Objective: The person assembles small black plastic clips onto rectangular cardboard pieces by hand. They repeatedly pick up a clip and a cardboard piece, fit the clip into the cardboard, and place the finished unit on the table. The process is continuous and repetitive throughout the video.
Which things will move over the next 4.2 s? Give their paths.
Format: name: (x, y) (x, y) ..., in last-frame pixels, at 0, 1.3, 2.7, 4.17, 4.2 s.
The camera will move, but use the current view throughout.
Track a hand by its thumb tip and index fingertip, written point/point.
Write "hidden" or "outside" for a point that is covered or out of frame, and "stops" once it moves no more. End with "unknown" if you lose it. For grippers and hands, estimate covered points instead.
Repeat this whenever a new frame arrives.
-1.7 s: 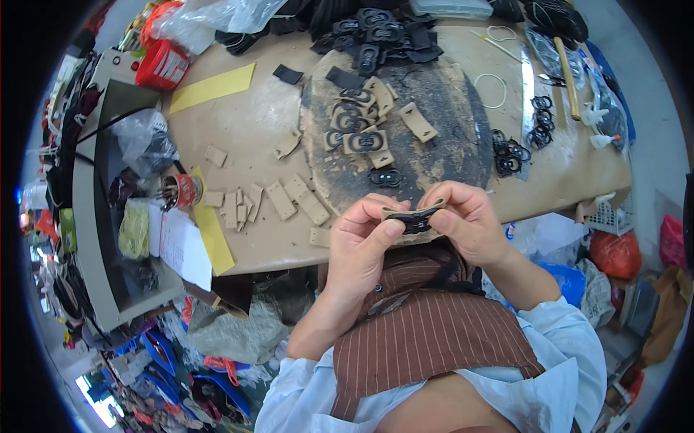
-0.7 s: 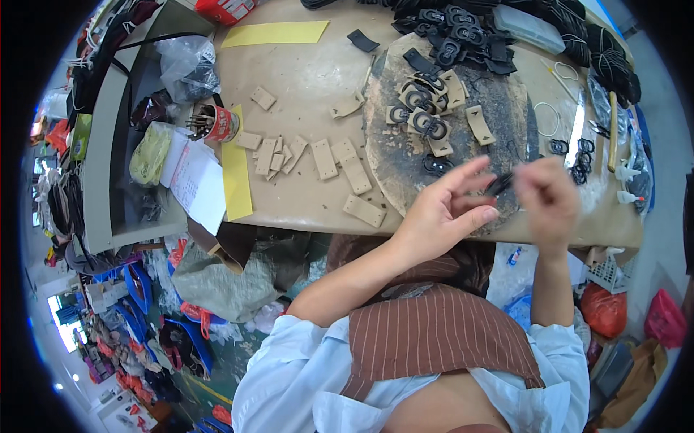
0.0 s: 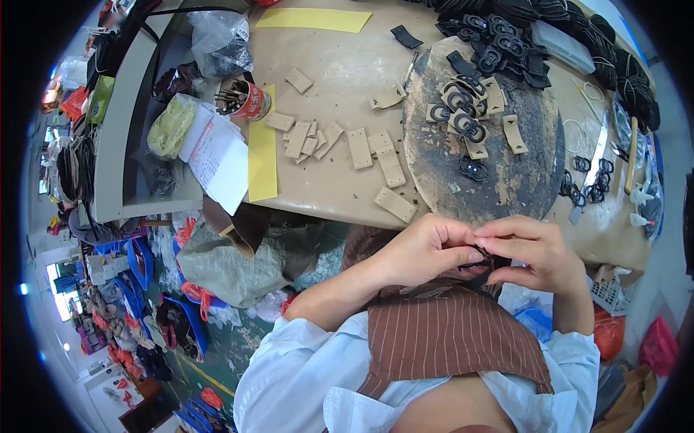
black plastic clip: (477, 259) (470, 286) (500, 230) (486, 217) (487, 218)
tan cardboard piece: (396, 205) (396, 205) (501, 202) (483, 210) (483, 212)
left hand: (476, 253)/(483, 254) (469, 279)/(474, 248) (483, 220)/(492, 194) (476, 229)/(481, 208) (476, 228)/(480, 206)
right hand: (493, 271)/(485, 241) (479, 303)/(483, 289) (509, 233)/(518, 222) (500, 218)/(494, 200) (503, 218)/(497, 200)

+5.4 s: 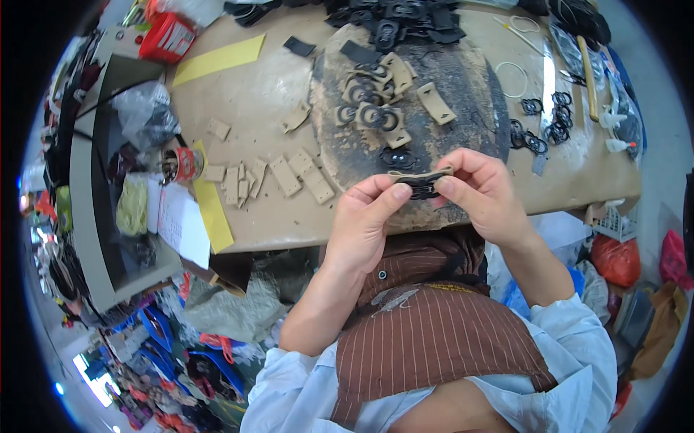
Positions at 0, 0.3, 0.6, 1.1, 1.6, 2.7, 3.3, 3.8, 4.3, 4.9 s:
black plastic clip: (421, 187) (394, 149) hidden hidden hidden hidden hidden hidden hidden hidden
tan cardboard piece: (421, 175) (387, 139) (367, 152) (352, 143) stops
black plastic clip: (531, 106) (529, 107) (527, 108) (519, 106) (406, 198) (409, 253) (405, 253) (435, 213) (423, 224) (413, 224)
tan cardboard piece: (318, 185) (318, 185) (318, 185) (318, 185) (318, 185) (318, 185) (318, 185) (341, 183) (384, 180) (406, 202)
left hand: (403, 188)/(405, 185) (379, 147)/(373, 130) (371, 152)/(353, 126) (410, 201)/(403, 178) (402, 198)/(418, 183) (409, 244)/(397, 200) (398, 233)/(392, 213) (305, 189)/(300, 174) (385, 188)/(392, 163) (400, 218)/(410, 192)
right hand: (442, 179)/(434, 175) (496, 127)/(496, 104) (535, 108)/(536, 96) (522, 107)/(523, 100) (436, 200)/(430, 180) (426, 264)/(410, 232) (431, 253)/(426, 243) (451, 223)/(442, 200) (448, 228)/(455, 208) (431, 225)/(429, 208)

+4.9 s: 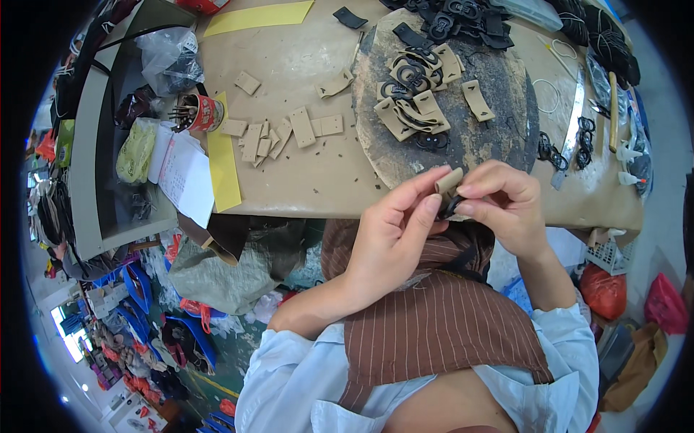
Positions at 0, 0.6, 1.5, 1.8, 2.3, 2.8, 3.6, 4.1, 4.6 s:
black plastic clip: (452, 205) (461, 212) (451, 190) (459, 182) (435, 202) (433, 173) (420, 87) stops
tan cardboard piece: (449, 182) (455, 201) (448, 181) (459, 173) (434, 194) (430, 164) (416, 80) stops
black plastic clip: (432, 141) (432, 141) (432, 141) (432, 141) (432, 141) (432, 141) (474, 169) (430, 218) (440, 242)
left hand: (437, 198)/(449, 175) (443, 226)/(454, 207) (435, 197)/(429, 171) (445, 189)/(440, 170) (422, 209)/(419, 194) (411, 165)/(410, 157) (448, 188)/(441, 151) (430, 203)/(432, 196) (436, 246)/(439, 180)
right hand: (464, 211)/(467, 193) (462, 216)/(462, 182) (469, 193)/(465, 170) (478, 177)/(475, 166) (454, 198)/(453, 193) (468, 182)/(461, 168) (492, 172)/(491, 151) (444, 241)/(438, 219) (452, 253)/(438, 226)

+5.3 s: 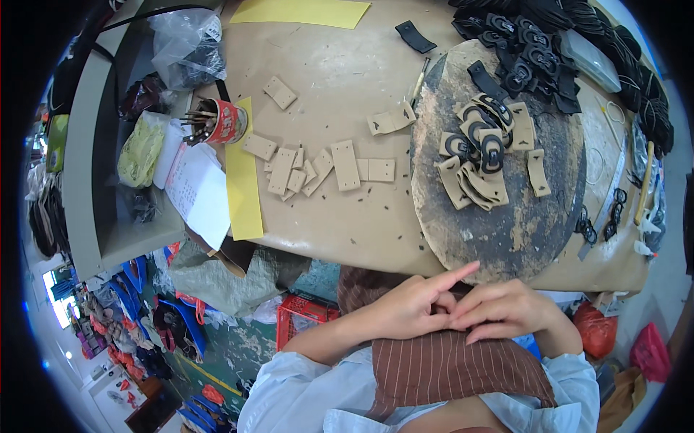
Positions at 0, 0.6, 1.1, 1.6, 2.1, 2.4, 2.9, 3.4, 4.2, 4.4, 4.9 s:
black plastic clip: hidden hidden (494, 291) (505, 326) (510, 294) (492, 300) (493, 294) (497, 282) (492, 275) (495, 276) (498, 252)
tan cardboard piece: (345, 166) (345, 166) (338, 155) (495, 268) (504, 272) (489, 276) (490, 284) (495, 273) (489, 263) (495, 263) (496, 237)
left hand: (451, 321)/(475, 258) (452, 316)/(473, 254) (348, 157)/(319, 139) (481, 270)/(494, 246) (486, 292)/(501, 261) (475, 279)/(492, 260) (480, 298)/(486, 279) (488, 282)/(487, 263) (482, 263)/(478, 260) (477, 259)/(478, 254) (482, 235)/(484, 232)
right hand: (472, 341)/(459, 325) (465, 342)/(460, 328) (499, 308)/(512, 284) (509, 319)/(525, 309) (507, 287)/(514, 277) (495, 292)/(506, 276) (494, 287)/(495, 272) (512, 265)/(510, 251) (505, 259)/(500, 261) (507, 269)/(505, 267) (513, 241)/(504, 238)

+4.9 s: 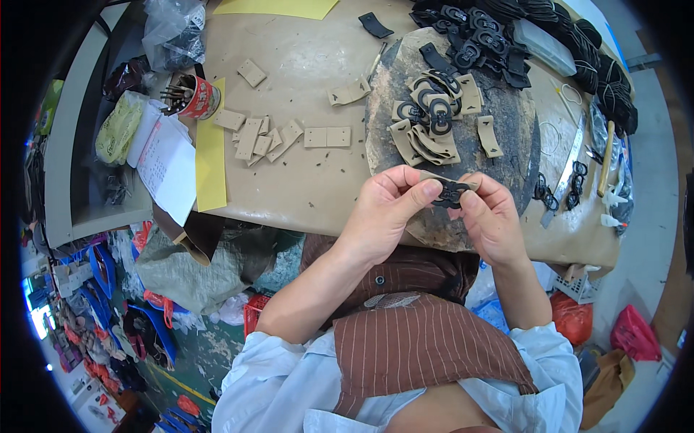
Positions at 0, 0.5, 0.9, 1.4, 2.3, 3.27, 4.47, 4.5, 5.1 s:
black plastic clip: (440, 116) (441, 115) (446, 198) (452, 251) (449, 251) (456, 238) hidden hidden hidden
tan cardboard piece: (438, 108) (439, 108) (446, 196) (454, 248) (445, 245) (452, 234) hidden hidden (447, 185)
tan cardboard piece: (447, 182) (426, 146) hidden hidden hidden hidden hidden hidden hidden
black plastic clip: hidden hidden hidden hidden hidden (534, 208) (547, 185) (545, 187) (543, 182)
left hand: (434, 185)/(436, 184) (406, 152)/(400, 129) (447, 225)/(459, 168) (469, 267)/(471, 229) (427, 231)/(443, 210) (435, 213)/(448, 218) (499, 275)/(522, 186) (506, 324)/(547, 242) outside
right hand: (466, 192)/(457, 193) (454, 131)/(464, 103) (470, 192)/(461, 166) (497, 237)/(467, 243) (446, 270)/(447, 223) (453, 259)/(451, 215) (538, 198)/(546, 174) (537, 196)/(546, 171) (539, 193)/(546, 163)

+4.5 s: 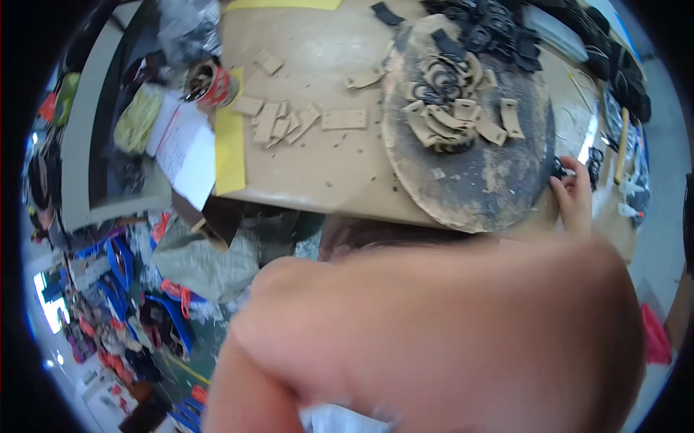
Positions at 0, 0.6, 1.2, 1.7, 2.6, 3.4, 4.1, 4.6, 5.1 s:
black plastic clip: (560, 169) (557, 164) (526, 187) (465, 226) (444, 263) (466, 226) (484, 222) (468, 212) (468, 209)
tan cardboard piece: (344, 119) (344, 119) (344, 119) (344, 119) (344, 119) (360, 104) (487, 199) (460, 196) (466, 199)
left hand: (522, 288)/(557, 193) outside (458, 231)/(469, 230) (455, 224)/(465, 232) (444, 265)/(448, 258) (354, 124)/(361, 113) (457, 217)/(468, 180) (448, 213)/(460, 202) (459, 226)/(461, 207)
right hand: (553, 179)/(560, 154) (554, 176)/(560, 146) (529, 218)/(532, 208) (475, 246)/(477, 218) (465, 284)/(453, 262) (481, 234)/(484, 206) (493, 225)/(502, 214) (473, 217)/(479, 203) (475, 207)/(471, 186)

